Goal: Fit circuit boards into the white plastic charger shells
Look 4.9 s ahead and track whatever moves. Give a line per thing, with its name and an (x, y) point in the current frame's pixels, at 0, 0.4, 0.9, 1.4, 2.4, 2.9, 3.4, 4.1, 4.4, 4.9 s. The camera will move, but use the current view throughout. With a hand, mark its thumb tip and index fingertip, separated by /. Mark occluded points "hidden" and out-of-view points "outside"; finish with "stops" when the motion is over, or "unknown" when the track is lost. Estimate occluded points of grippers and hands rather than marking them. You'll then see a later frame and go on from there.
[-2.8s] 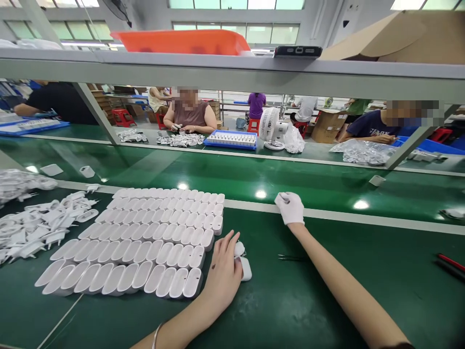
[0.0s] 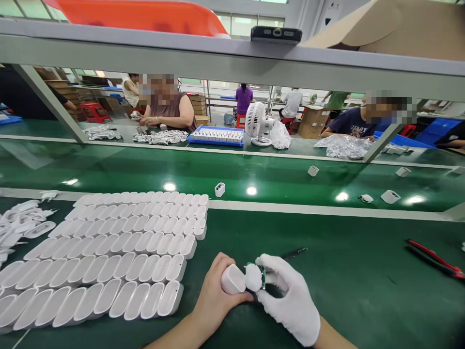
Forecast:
white plastic charger shell: (233, 280) (238, 281) (237, 286) (238, 286) (241, 281) (246, 302) (245, 294) (249, 279) (247, 277) (241, 271)
small circuit board with white pad: (254, 277) (258, 281) (253, 292) (255, 297) (253, 283) (258, 289) (263, 295) (253, 282) (249, 277) (242, 269)
left hand: (253, 296)/(237, 276) (240, 288)/(237, 254) (240, 288)/(245, 271) (238, 287)/(243, 273) (241, 286)/(249, 268) (246, 301)/(256, 288) (247, 297)/(255, 285) (253, 295)/(253, 271) (249, 276)/(250, 279) (242, 266)/(243, 281)
right hand: (260, 289)/(259, 261) (259, 299)/(268, 278) (261, 301)/(259, 283) (262, 307)/(267, 291) (262, 295)/(250, 279) (258, 297)/(254, 265) (272, 273)/(252, 250) (250, 285)/(251, 261) (256, 269)/(254, 268) (293, 258)/(285, 258)

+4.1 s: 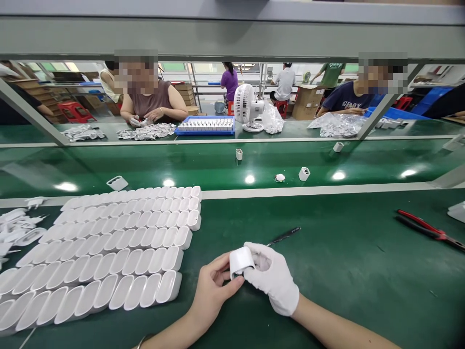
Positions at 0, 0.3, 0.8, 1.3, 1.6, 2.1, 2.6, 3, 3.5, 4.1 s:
white plastic charger shell: (241, 262) (239, 260) (232, 255) (234, 257) (234, 257) (234, 255) (235, 254) (237, 257) stops
small circuit board with white pad: (244, 263) (241, 259) (235, 252) (236, 256) (237, 256) (235, 255) (235, 254) (237, 257) (239, 259) hidden
black tweezers: (285, 236) (285, 236) (281, 240) (253, 249) (251, 249) (253, 248) (253, 250) (252, 253) (249, 256) (282, 230)
left hand: (245, 275)/(245, 254) (241, 259)/(244, 261) (235, 251)/(237, 263) (238, 257)/(236, 249) (238, 257)/(237, 250) (237, 259)/(233, 245) (236, 258)/(232, 246) (239, 260)/(234, 247) (240, 262)/(237, 249) (239, 265)/(234, 246)
right hand: (241, 267)/(244, 245) (248, 252)/(247, 251) (286, 237)/(279, 238) (268, 245)/(258, 249) (266, 246)/(255, 248) (276, 244)/(263, 247) (272, 251)/(263, 253) (266, 253)/(261, 257) (267, 257)/(258, 260) (289, 232)/(281, 230)

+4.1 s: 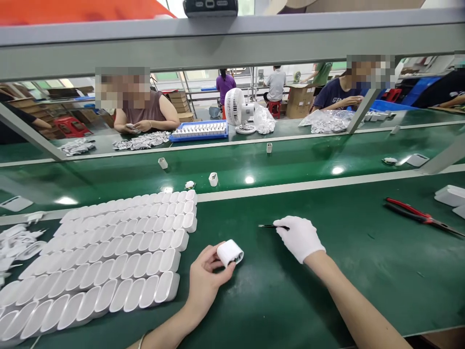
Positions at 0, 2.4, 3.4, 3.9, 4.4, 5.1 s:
white plastic charger shell: (230, 253) (152, 252) (179, 194) stops
small circuit board with white pad: (190, 184) (190, 184) (190, 184) (190, 184) (190, 184) (240, 220)
left hand: (232, 261)/(227, 244) (194, 252)/(180, 230) (219, 281)/(226, 271) unknown
right hand: (280, 227)/(274, 226) (154, 178)/(160, 176) (200, 175)/(203, 171) (160, 187)/(165, 184) unknown

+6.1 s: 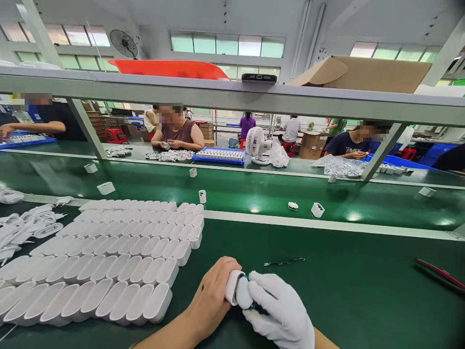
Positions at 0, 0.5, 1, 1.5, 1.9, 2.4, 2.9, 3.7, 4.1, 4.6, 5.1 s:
white plastic charger shell: (234, 287) (240, 293) (237, 276) (239, 276) (238, 275) (239, 276) (240, 284) (243, 297) (250, 322) (250, 322) (259, 275)
small circuit board with white pad: (245, 293) (241, 299) (239, 279) (240, 279) (240, 278) (240, 279) (241, 287) hidden hidden hidden (257, 276)
small circuit board with white pad: (293, 206) (293, 206) (293, 206) (293, 206) (293, 206) (293, 206) (293, 206) (293, 206) (293, 206) (293, 206) (271, 241)
black tweezers: (284, 262) (284, 262) (280, 263) (258, 274) (252, 275) (249, 275) (256, 281) (291, 267) stops
left hand: (230, 286)/(242, 275) (254, 318)/(250, 287) (248, 290)/(248, 267) (249, 293)/(249, 278) (250, 292)/(250, 280) (250, 293)/(251, 280) (248, 302)/(248, 287) (239, 299)/(249, 282) (238, 315)/(242, 319) (256, 337)/(252, 310) (209, 194)/(205, 191)
right hand: (249, 302)/(243, 291) (238, 291)/(230, 276) (289, 261)/(284, 262) (281, 275)/(270, 278) (279, 278)/(258, 271) (279, 277)/(257, 270) (280, 280)/(267, 282) (251, 310)/(248, 278) (270, 321)/(256, 316) (255, 334)/(260, 317) (260, 280)/(265, 286)

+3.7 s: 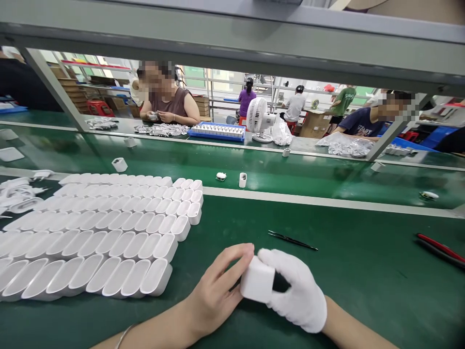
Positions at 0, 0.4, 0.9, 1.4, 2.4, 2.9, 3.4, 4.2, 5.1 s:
white plastic charger shell: (257, 281) (265, 308) (263, 304) (270, 253) (263, 182) stops
white plastic charger shell: hidden hidden hidden hidden (190, 206) (230, 246) (222, 232) (235, 258) (243, 275)
small circuit board with white pad: (221, 175) (221, 175) (221, 175) (223, 226) (226, 297) (235, 284) (235, 284) (248, 263) (250, 275)
left hand: (245, 275)/(257, 259) (244, 293)/(250, 298) (264, 312)/(259, 286) (208, 168)/(203, 165) (223, 325)/(227, 261) (228, 259)/(231, 231) (225, 245)/(223, 223) (236, 266)/(251, 245) (246, 283)/(260, 254)
right hand: (257, 286)/(254, 255) (281, 299)/(264, 293) (262, 309)/(267, 292) (265, 255)/(270, 260) (193, 215)/(194, 207) (243, 261)/(238, 243) (251, 290)/(246, 243) (261, 263)/(247, 266) (240, 285)/(237, 268)

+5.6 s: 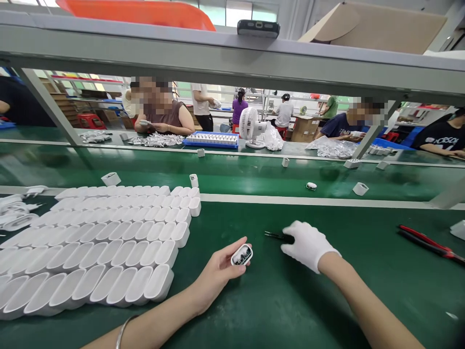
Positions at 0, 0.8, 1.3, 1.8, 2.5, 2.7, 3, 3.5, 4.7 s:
white plastic charger shell: (242, 255) (240, 256) (239, 255) (241, 258) (241, 260) (242, 263) (241, 261) (242, 261) (240, 234)
black tweezers: (280, 237) (256, 247) (258, 245) (258, 248) (257, 254) (254, 255) (260, 253) (255, 255) (295, 250)
left hand: (248, 265)/(248, 237) (244, 258)/(250, 247) (246, 256)/(250, 244) (247, 259)/(251, 246) (248, 262)/(250, 247) (247, 266)/(252, 251) (247, 263)/(248, 250) (247, 264)/(250, 251) (238, 254)/(231, 230)
right hand: (284, 238)/(282, 231) (278, 249)/(262, 247) (286, 248)/(268, 246) (284, 250)/(267, 249) (286, 257)/(271, 257) (280, 257)/(264, 257) (289, 255)/(278, 259) (280, 261)/(267, 260) (241, 231)/(238, 233)

